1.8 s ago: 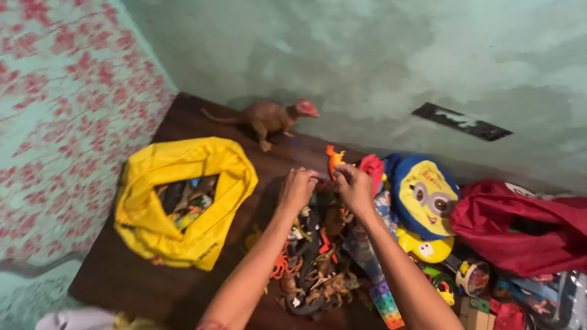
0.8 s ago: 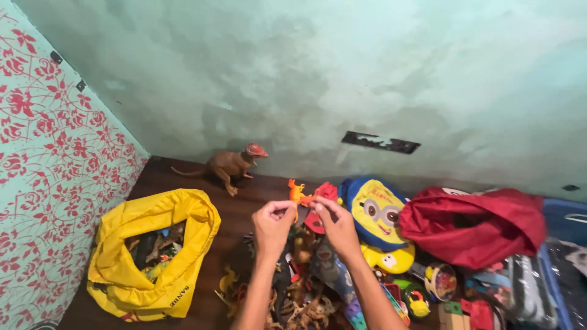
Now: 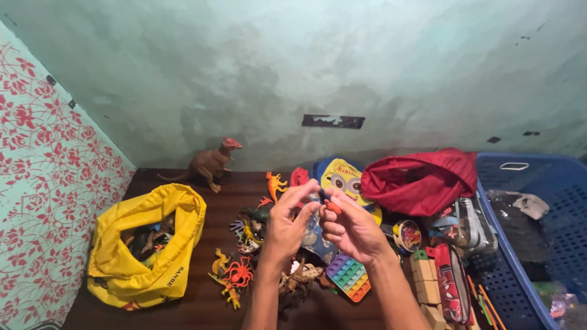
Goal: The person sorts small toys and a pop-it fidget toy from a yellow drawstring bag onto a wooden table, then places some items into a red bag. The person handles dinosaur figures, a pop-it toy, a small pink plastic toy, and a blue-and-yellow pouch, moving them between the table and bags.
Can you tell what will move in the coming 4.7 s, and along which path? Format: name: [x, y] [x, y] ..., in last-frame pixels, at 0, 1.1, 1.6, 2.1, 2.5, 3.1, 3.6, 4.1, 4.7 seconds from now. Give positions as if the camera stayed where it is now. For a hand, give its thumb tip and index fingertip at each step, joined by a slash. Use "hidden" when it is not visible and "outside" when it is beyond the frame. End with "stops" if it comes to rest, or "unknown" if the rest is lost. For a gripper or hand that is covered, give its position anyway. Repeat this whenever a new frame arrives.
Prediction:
small orange animal figure: [332, 207] [353, 207] [352, 200] [330, 202] [315, 202] [225, 202] [156, 227] stops
small orange-red animal figure: hidden hidden hidden hidden hidden hidden hidden [262, 191] [301, 178]
left hand: [315, 206]/[314, 186] [348, 196]/[351, 192] [350, 203]/[344, 183] [326, 196]/[325, 181] [307, 199]/[290, 174] [223, 215]/[219, 205] [199, 206]/[200, 201] [260, 194]/[259, 194] [293, 179]/[296, 175]
right hand: [338, 198]/[325, 192] [375, 203]/[362, 204] [369, 198]/[360, 199] [340, 209]/[338, 202] [320, 209]/[320, 196] [228, 205]/[228, 197] [224, 195]/[222, 192] [293, 178]/[290, 177] [312, 182]/[305, 176]

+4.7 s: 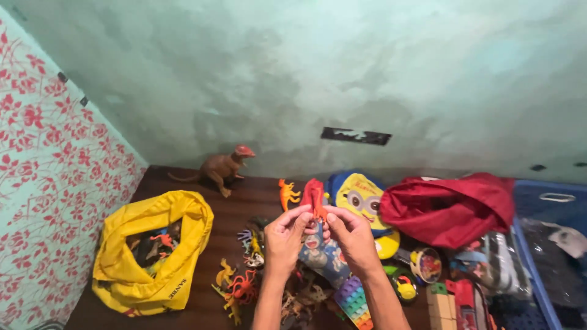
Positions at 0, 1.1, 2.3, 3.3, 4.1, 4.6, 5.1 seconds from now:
small orange-red animal figure: [317, 212] [331, 242] [337, 231] [211, 238] [153, 240] stops
left hand: [309, 214]/[312, 208] [332, 240]/[332, 226] [318, 239]/[313, 219] [199, 245]/[203, 242] [228, 262]/[225, 257] [217, 275]/[220, 271] [225, 272]/[226, 272]
right hand: [329, 217]/[322, 208] [340, 248]/[330, 239] [341, 243]/[335, 226] [235, 236]/[236, 225] [289, 230]/[287, 226] [305, 239]/[301, 236] [278, 255]/[274, 252]

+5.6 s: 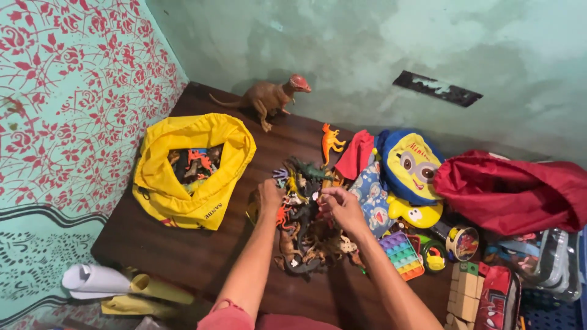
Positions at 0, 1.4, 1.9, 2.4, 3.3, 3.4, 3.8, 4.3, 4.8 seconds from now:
small light-blue toy figure: hidden [403, 207] [404, 210] [418, 209] [405, 201] [376, 195] [234, 175] hidden hidden
left hand: [280, 187]/[278, 185] [395, 202]/[395, 202] [401, 202]/[401, 193] [413, 213]/[411, 206] [400, 204]/[398, 201] [370, 197]/[369, 189] [228, 178]/[230, 176] [278, 166]/[279, 158] [281, 172]/[276, 169]
right hand: [327, 197]/[322, 193] [414, 221]/[405, 201] [401, 226]/[405, 217] [423, 218]/[417, 202] [415, 215]/[422, 194] [383, 200]/[376, 191] [250, 177]/[245, 168] [326, 150]/[323, 146] [328, 166]/[324, 162]

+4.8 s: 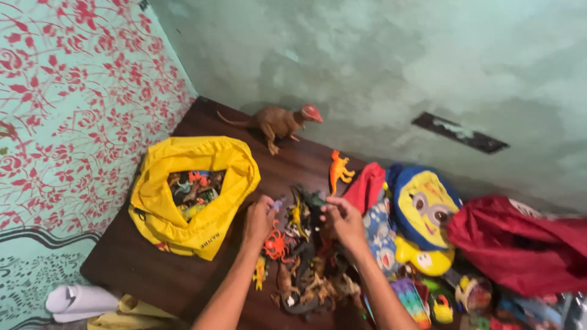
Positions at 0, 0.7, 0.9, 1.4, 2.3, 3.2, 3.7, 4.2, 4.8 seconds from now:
small purple toy figure: [277, 204] [439, 265] [441, 279] [429, 282] [434, 267] [427, 263] [429, 264] [409, 252] [183, 198]
left hand: [281, 206]/[275, 202] [449, 299]/[452, 276] [459, 313]/[465, 293] [440, 306]/[451, 296] [449, 298]/[453, 263] [432, 282]/[439, 250] [433, 285]/[443, 262] [408, 278]/[416, 260] [185, 209]/[164, 199]
right hand: [329, 203]/[326, 197] [462, 289]/[447, 271] [464, 300]/[447, 281] [457, 304]/[436, 291] [453, 305]/[445, 285] [456, 304]/[454, 284] [453, 296]/[454, 267] [433, 277]/[434, 255] [241, 198]/[244, 181]

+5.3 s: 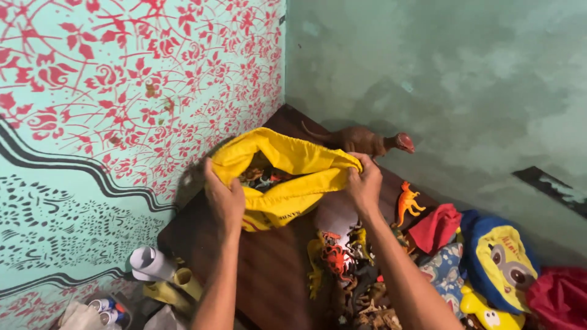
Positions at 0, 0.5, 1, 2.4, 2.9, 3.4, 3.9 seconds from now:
yellow dinosaur with black spines: [361, 237] [361, 237] [360, 225] outside outside outside [525, 328]
left hand: [233, 176]/[206, 156] [346, 214]/[347, 207] [359, 234]/[351, 217] [513, 317]/[513, 310] [519, 326]/[507, 319] [536, 314]/[521, 307] [526, 304]/[517, 285]
right hand: [348, 167]/[344, 155] [411, 203]/[411, 194] [422, 235]/[418, 227] outside outside outside/[485, 320] outside/[547, 328]

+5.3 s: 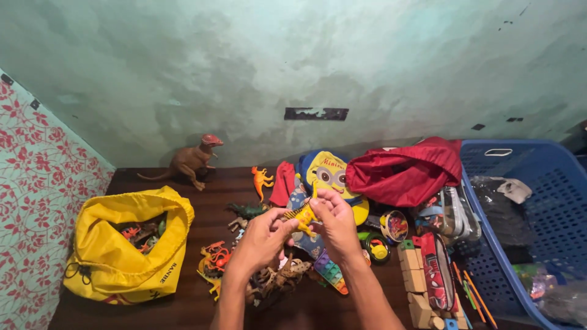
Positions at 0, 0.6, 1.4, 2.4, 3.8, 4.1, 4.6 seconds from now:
yellow dinosaur with black spines: [304, 215] [304, 217] [255, 201] [212, 217] [149, 231] [154, 227] [154, 227]
yellow drawstring bag: [129, 246] [129, 246] [129, 246] [129, 246] [144, 249] [137, 242] [145, 241]
left hand: [296, 224]/[297, 216] [290, 216]/[296, 207] [227, 218]/[210, 200] [192, 229]/[188, 219] [125, 254]/[85, 262] [134, 235]/[113, 230] [219, 238]/[219, 236]
right hand: [317, 201]/[317, 192] [320, 207]/[322, 191] [251, 216]/[247, 194] [206, 225]/[189, 199] [152, 227]/[151, 212] [195, 204]/[190, 200] [266, 214]/[261, 211]

